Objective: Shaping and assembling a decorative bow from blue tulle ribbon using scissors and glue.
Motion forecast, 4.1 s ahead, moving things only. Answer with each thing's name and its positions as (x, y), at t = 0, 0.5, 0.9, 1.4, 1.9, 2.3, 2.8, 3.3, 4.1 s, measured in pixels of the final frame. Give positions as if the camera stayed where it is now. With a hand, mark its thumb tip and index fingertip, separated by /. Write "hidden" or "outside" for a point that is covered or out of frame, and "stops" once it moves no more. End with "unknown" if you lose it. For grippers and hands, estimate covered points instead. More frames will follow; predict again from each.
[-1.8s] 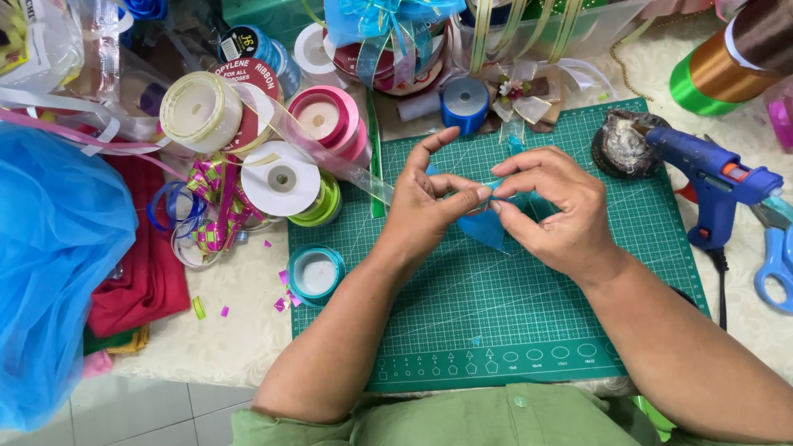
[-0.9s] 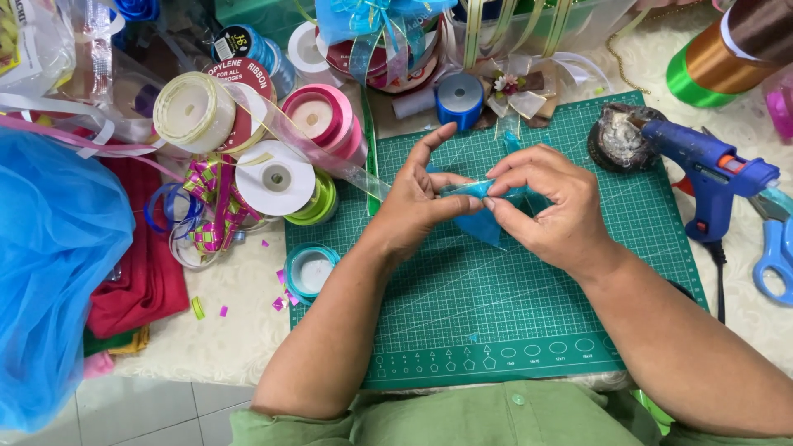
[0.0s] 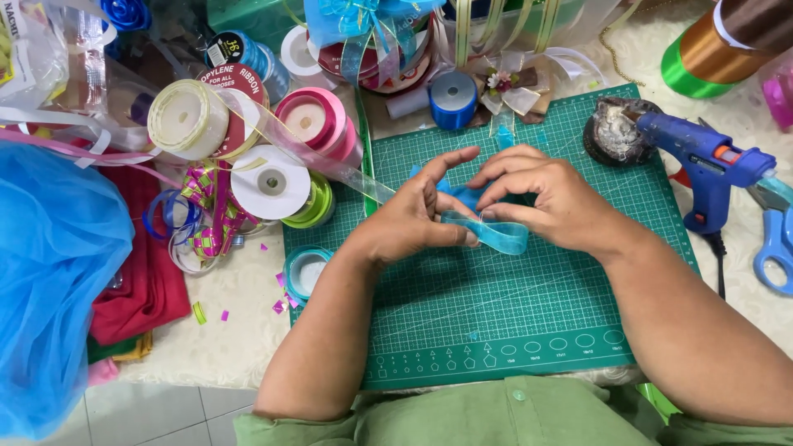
thin gold wire: (480, 217) (498, 201) (500, 190) (491, 199) (493, 196) (498, 193) (503, 186) (506, 197) (486, 217)
left hand: (473, 246)/(479, 152) (465, 245)/(472, 157) (467, 246)/(476, 157) (472, 250)/(484, 165) (474, 252)/(486, 166) (474, 251)/(486, 168) (472, 252)/(490, 170) (480, 249)/(488, 167) (465, 235)/(467, 150)
right hand: (481, 213)/(480, 210) (507, 193)/(492, 181) (508, 187)/(505, 158) (489, 175)/(494, 141) (488, 169)/(496, 165) (493, 160)/(494, 158) (501, 150)/(501, 151) (489, 170)/(491, 163) (488, 221)/(479, 210)

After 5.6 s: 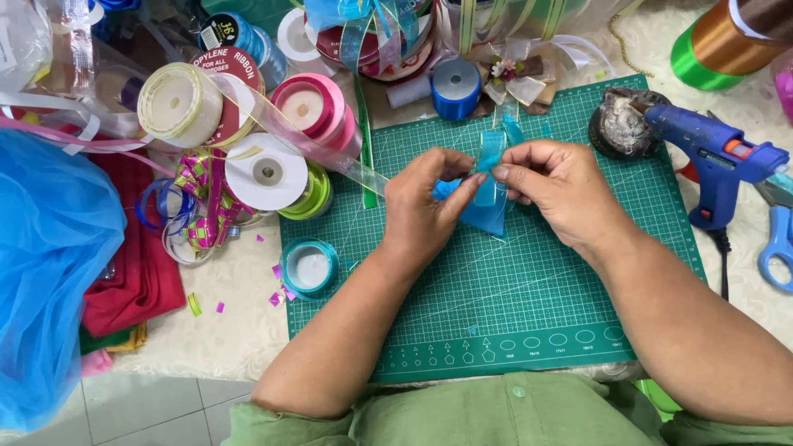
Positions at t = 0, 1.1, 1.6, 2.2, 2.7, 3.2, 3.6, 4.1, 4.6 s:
turquoise gold-edged ribbon loop: (488, 167) (484, 170) (486, 169) (488, 166) (476, 160) (485, 167) (485, 164) (469, 158) (476, 162)
left hand: (481, 175)/(469, 169) (473, 165)/(472, 168) (466, 163)/(470, 171) (467, 158)/(470, 147) (478, 160)/(476, 159) (482, 167)/(478, 165) (485, 169)/(481, 166) (466, 159)/(467, 163) (468, 161)/(469, 166)
right hand: (496, 174)/(495, 169) (495, 175)/(492, 174) (493, 173)/(493, 174) (495, 169)/(494, 168) (493, 165)/(492, 159) (492, 166)/(491, 167) (494, 165)/(489, 165) (498, 160)/(496, 152) (492, 183)/(488, 165)

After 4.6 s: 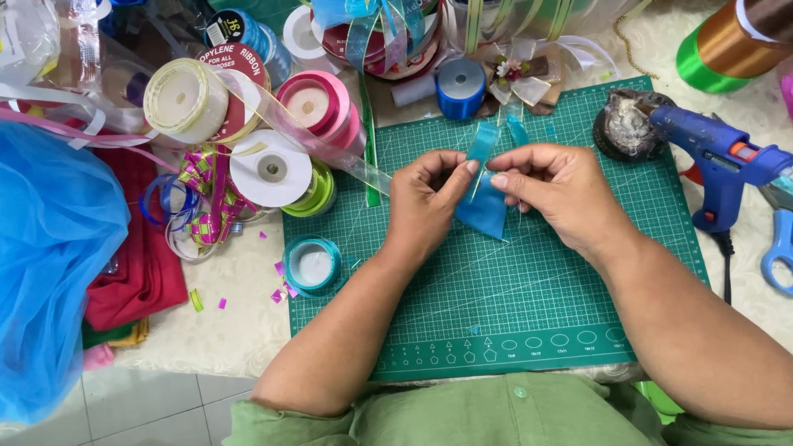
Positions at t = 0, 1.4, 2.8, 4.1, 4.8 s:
turquoise gold-edged ribbon loop: (480, 161) (491, 169) (490, 170) (497, 172) (500, 168)
left hand: (472, 160)/(473, 165) (483, 170)/(482, 169) (479, 171)/(482, 169) (479, 176)/(484, 172) (484, 179)/(485, 174)
right hand: (496, 182)/(492, 164) (502, 187)/(495, 172) stops

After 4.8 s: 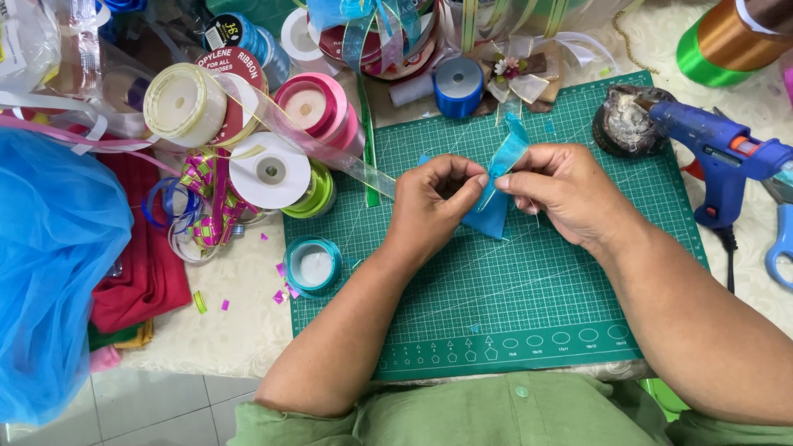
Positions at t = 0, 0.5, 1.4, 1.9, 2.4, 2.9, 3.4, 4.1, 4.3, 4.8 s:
turquoise gold-edged ribbon loop: (498, 167) (496, 172) (486, 170) (495, 160) (480, 166) (493, 194) (503, 217) (505, 225) (505, 221) (503, 211)
left hand: (482, 178)/(483, 173) (478, 175)/(483, 173) (472, 170)/(476, 172) (481, 166)/(460, 126) (474, 169)/(433, 119) (490, 197)/(456, 116) (498, 218)/(484, 131) (499, 221)/(495, 135) (498, 221)/(497, 142) (496, 206)/(499, 199)
right hand: (502, 185)/(493, 176) (499, 188)/(490, 176) (496, 185)/(498, 172) (497, 171)/(505, 152) (480, 183)/(490, 160) (512, 152)/(490, 163) (496, 175)/(497, 185) (510, 171)/(509, 161) (513, 164)/(511, 158) (515, 153)/(513, 147)

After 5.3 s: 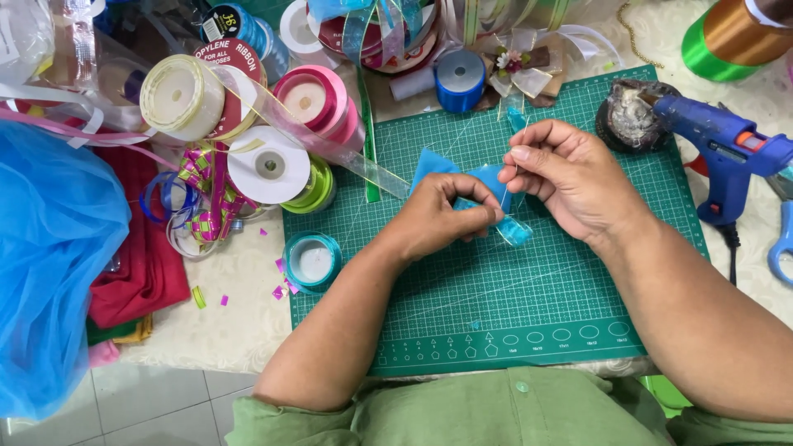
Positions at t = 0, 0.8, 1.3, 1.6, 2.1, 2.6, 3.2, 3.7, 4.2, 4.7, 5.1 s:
turquoise gold-edged ribbon loop: (503, 223) (505, 224) (506, 215) (506, 218) (497, 198) (495, 200) (489, 195) (483, 158) (484, 154) (483, 151) (493, 153)
thin gold wire: (507, 187) (507, 187) (517, 174) (514, 182) (491, 185) (489, 185) (487, 181) (490, 159) (489, 158) (484, 159) (499, 161)
left hand: (499, 215)/(501, 210) (492, 216)/(501, 215) (493, 210)/(500, 208) (491, 214)/(499, 212) (484, 195)/(490, 190) (484, 195)/(487, 190) (480, 187)/(483, 177) (485, 156)/(482, 153) (487, 161)/(481, 157) (478, 155)/(475, 154) (488, 165)/(488, 167)
right hand: (516, 150)/(514, 144) (515, 150)/(516, 143) (529, 137)/(528, 129) (519, 147)/(521, 138) (496, 185)/(495, 174) (495, 184)/(494, 188) (497, 178)/(491, 186) (491, 157)/(489, 162) (495, 154)/(489, 160) (489, 157)/(489, 159) (508, 151)/(511, 148)

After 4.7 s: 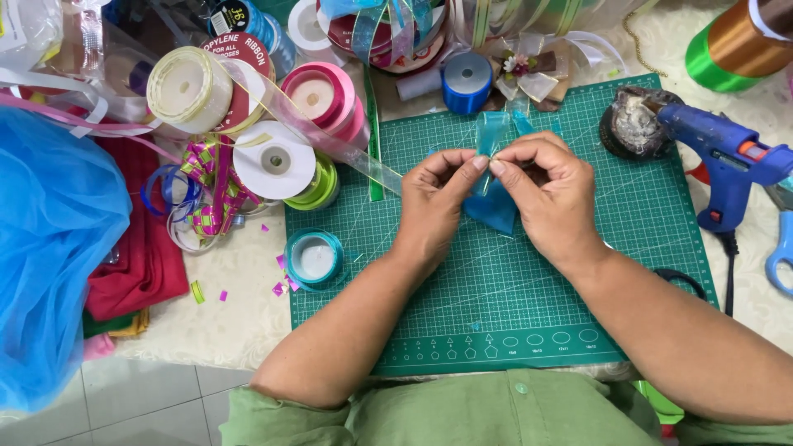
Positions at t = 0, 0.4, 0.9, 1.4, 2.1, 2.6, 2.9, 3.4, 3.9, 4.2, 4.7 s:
turquoise gold-edged ribbon loop: (489, 154) (499, 156) (475, 145) (488, 157) (484, 152) (482, 152) (485, 154) (486, 156) (475, 149) (477, 150) (481, 153)
thin gold wire: (491, 161) (505, 163) (493, 160) (508, 165) (495, 167) (487, 165) (489, 163) (489, 161) (481, 164) stops
left hand: (484, 157)/(481, 156) (494, 168)/(494, 169) (474, 148)/(477, 153) (489, 160)/(489, 163) (484, 154)/(483, 158) stops
right hand: (496, 159)/(496, 161) (514, 154)/(517, 151) (539, 141)/(542, 137) (535, 139)/(538, 138) (507, 159)/(507, 157) (494, 161)/(496, 155) (499, 151)/(497, 157) (498, 153)/(493, 173) (489, 168)/(487, 161) (491, 165)/(482, 157) (495, 168)/(482, 156)

